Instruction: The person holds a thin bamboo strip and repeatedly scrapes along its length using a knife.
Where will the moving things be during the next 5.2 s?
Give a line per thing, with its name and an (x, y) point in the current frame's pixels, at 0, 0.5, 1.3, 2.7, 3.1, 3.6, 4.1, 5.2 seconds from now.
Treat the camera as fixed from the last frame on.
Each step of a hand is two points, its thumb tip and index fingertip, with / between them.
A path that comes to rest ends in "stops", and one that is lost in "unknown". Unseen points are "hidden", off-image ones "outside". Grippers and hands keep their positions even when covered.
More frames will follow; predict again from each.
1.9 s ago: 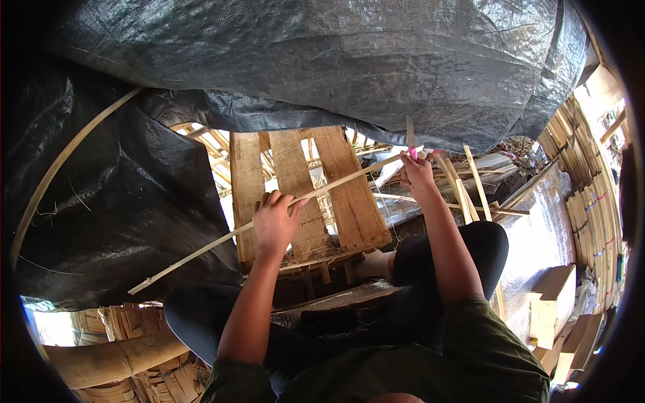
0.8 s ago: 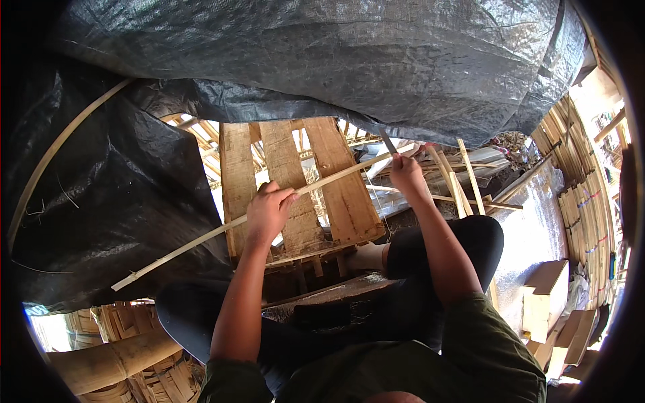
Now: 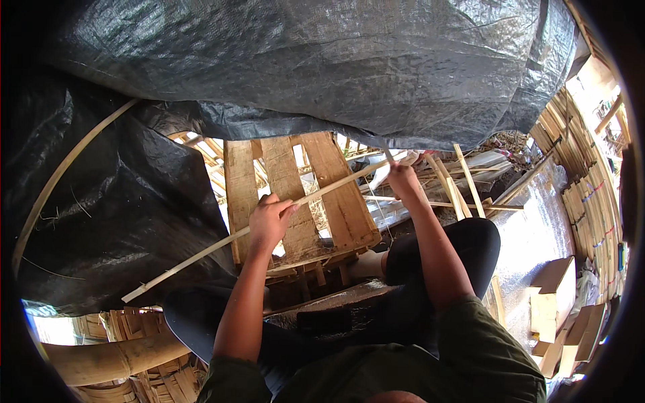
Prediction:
thin bamboo strip: (299, 203) (299, 202) (300, 201) (295, 204) (293, 203) (296, 203) (295, 201) (284, 197)
knife with pink handle: (391, 161) (396, 157) (385, 163) (398, 157) (373, 166) (378, 168) (375, 166) (349, 172)
right hand: (386, 164)/(385, 177) (394, 156)/(392, 166) (391, 161)/(391, 175) (390, 166)/(389, 180) (381, 169)/(379, 184) (384, 170)/(385, 186) (380, 170)/(383, 181) (359, 182)/(366, 190)

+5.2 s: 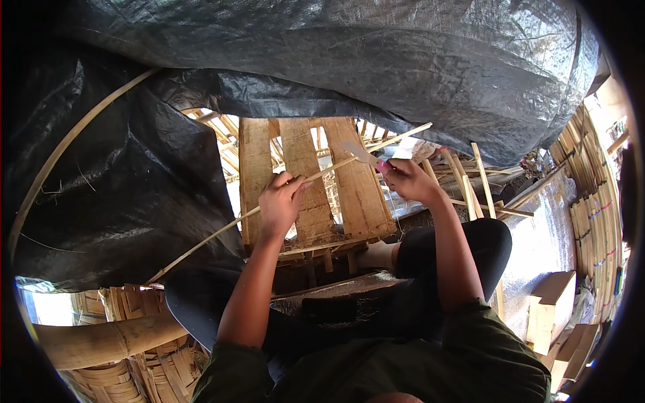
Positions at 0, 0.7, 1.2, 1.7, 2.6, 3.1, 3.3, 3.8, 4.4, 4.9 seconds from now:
thin bamboo strip: (304, 180) (305, 181) (300, 188) (296, 200) (301, 201) (321, 198) (325, 193) (326, 195) (324, 194) (317, 198)
knife with pink handle: (372, 161) (422, 157) (410, 153) (376, 162) (376, 158) (375, 160) (416, 142) (408, 155) stops
left hand: (306, 184)/(304, 179) (307, 184)/(305, 178) (315, 186)/(312, 181) (301, 207)/(302, 192) (301, 213)/(298, 196) (319, 202)/(318, 194) (323, 197)/(321, 192) (328, 198)/(317, 197) stops
right hand: (382, 172)/(388, 181) (420, 159)/(423, 169) (404, 167)/(414, 153) (381, 177)/(389, 169) (383, 173)/(387, 164) (385, 169)/(387, 163) (417, 150)/(415, 158) (409, 159)/(409, 167) stops

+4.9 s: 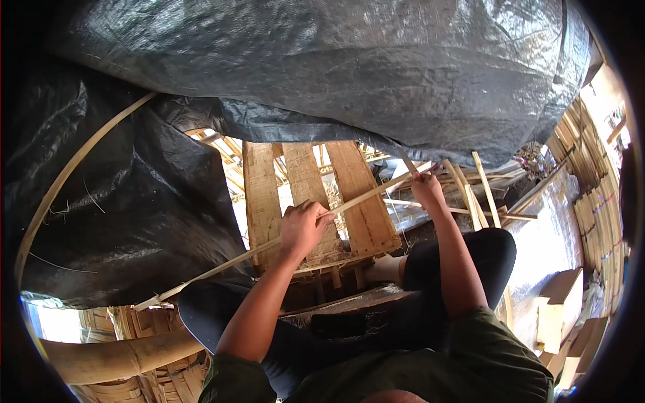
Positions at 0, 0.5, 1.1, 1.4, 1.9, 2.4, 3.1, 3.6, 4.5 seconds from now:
knife with pink handle: (414, 171) (401, 178) (401, 176) (414, 171) (408, 177) (405, 176) (399, 180) (411, 172) (421, 170)
right hand: (416, 174)/(416, 181) (405, 179)/(405, 186) (406, 177)/(406, 188) (415, 173)/(415, 184) (413, 177)/(412, 188) (412, 176)/(413, 187) (404, 181)/(404, 194) (409, 176)/(410, 187) (416, 175)/(416, 188)

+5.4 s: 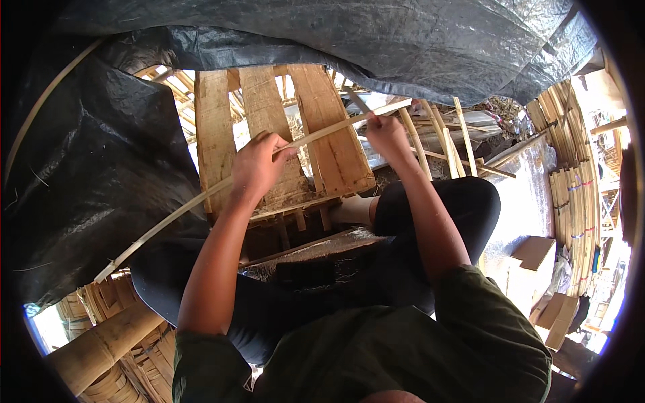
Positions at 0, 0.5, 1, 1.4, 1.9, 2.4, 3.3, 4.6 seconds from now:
thin bamboo strip: (286, 148) (289, 152) (275, 151) (273, 154) (285, 153) (282, 155) (287, 152) (280, 153)
knife with pink handle: (367, 112) (385, 112) (388, 110) (383, 110) (390, 109) (384, 112) (386, 117) (374, 116)
right hand: (381, 113)/(381, 126) (385, 115)/(387, 121) (390, 113)/(396, 114) (380, 109)/(380, 123) (383, 114)/(382, 125) (375, 119)/(375, 127) (389, 121)/(387, 130) (383, 119)/(383, 130)

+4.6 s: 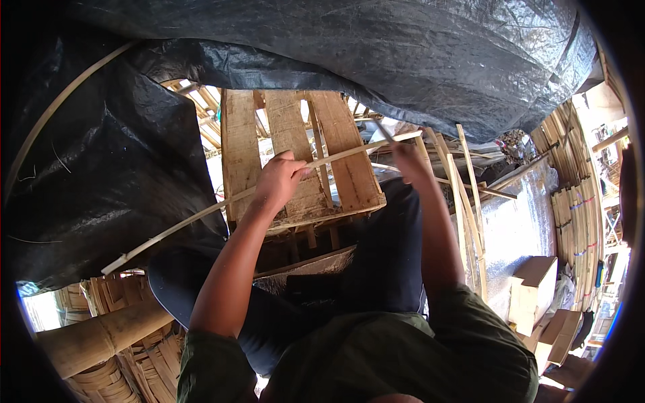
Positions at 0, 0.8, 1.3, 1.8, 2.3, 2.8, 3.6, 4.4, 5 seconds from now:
knife with pink handle: (390, 140) (379, 157) (414, 144) (411, 121) (416, 132) (389, 135) (392, 139) (412, 136) (400, 141)
left hand: (312, 171)/(307, 169) (322, 168)/(320, 165) (334, 166)/(331, 164) (308, 173)/(299, 168) (309, 174)/(306, 167) (311, 175)/(307, 168) (316, 173)/(310, 164) (310, 171)/(304, 163) (312, 173)/(307, 168)
right hand: (398, 143)/(397, 153) (407, 161)/(405, 172) (410, 143)/(410, 161) (405, 120)/(404, 136) (412, 135)/(409, 149) (398, 137)/(396, 147) (400, 139)/(399, 152) (411, 139)/(409, 151) (408, 141)/(406, 151)

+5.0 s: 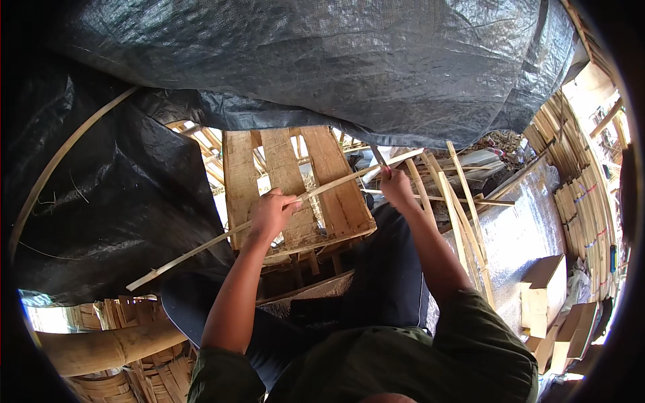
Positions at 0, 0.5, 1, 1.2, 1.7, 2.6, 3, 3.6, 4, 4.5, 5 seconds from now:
thin bamboo strip: (299, 199) (292, 199) (302, 194) (301, 195) (299, 194) (281, 201) (291, 198) (293, 196) (291, 200) (278, 204) (295, 197)
knife with pink handle: (383, 164) (377, 163) (372, 166) (373, 172) (369, 166) (325, 182) (357, 172) (406, 184) (399, 162) (392, 154) (393, 157)
left hand: (300, 204)/(295, 200) (298, 203)/(294, 199) (298, 203)/(296, 198) (307, 196)/(305, 192) (310, 196)/(306, 192) (298, 199)/(295, 197) (315, 196)/(309, 193) (300, 198)/(292, 196) (293, 204)/(283, 201) (281, 208)/(278, 192) (303, 200)/(297, 196)
right hand: (390, 164)/(391, 173) (385, 163)/(385, 177) (367, 172)/(372, 172) (373, 172)/(367, 172) (368, 174)/(367, 166) (333, 195)/(334, 174) (358, 181)/(359, 174) (402, 187)/(401, 203) (398, 166)/(394, 173) (382, 156)/(386, 167) (391, 158)/(387, 173)

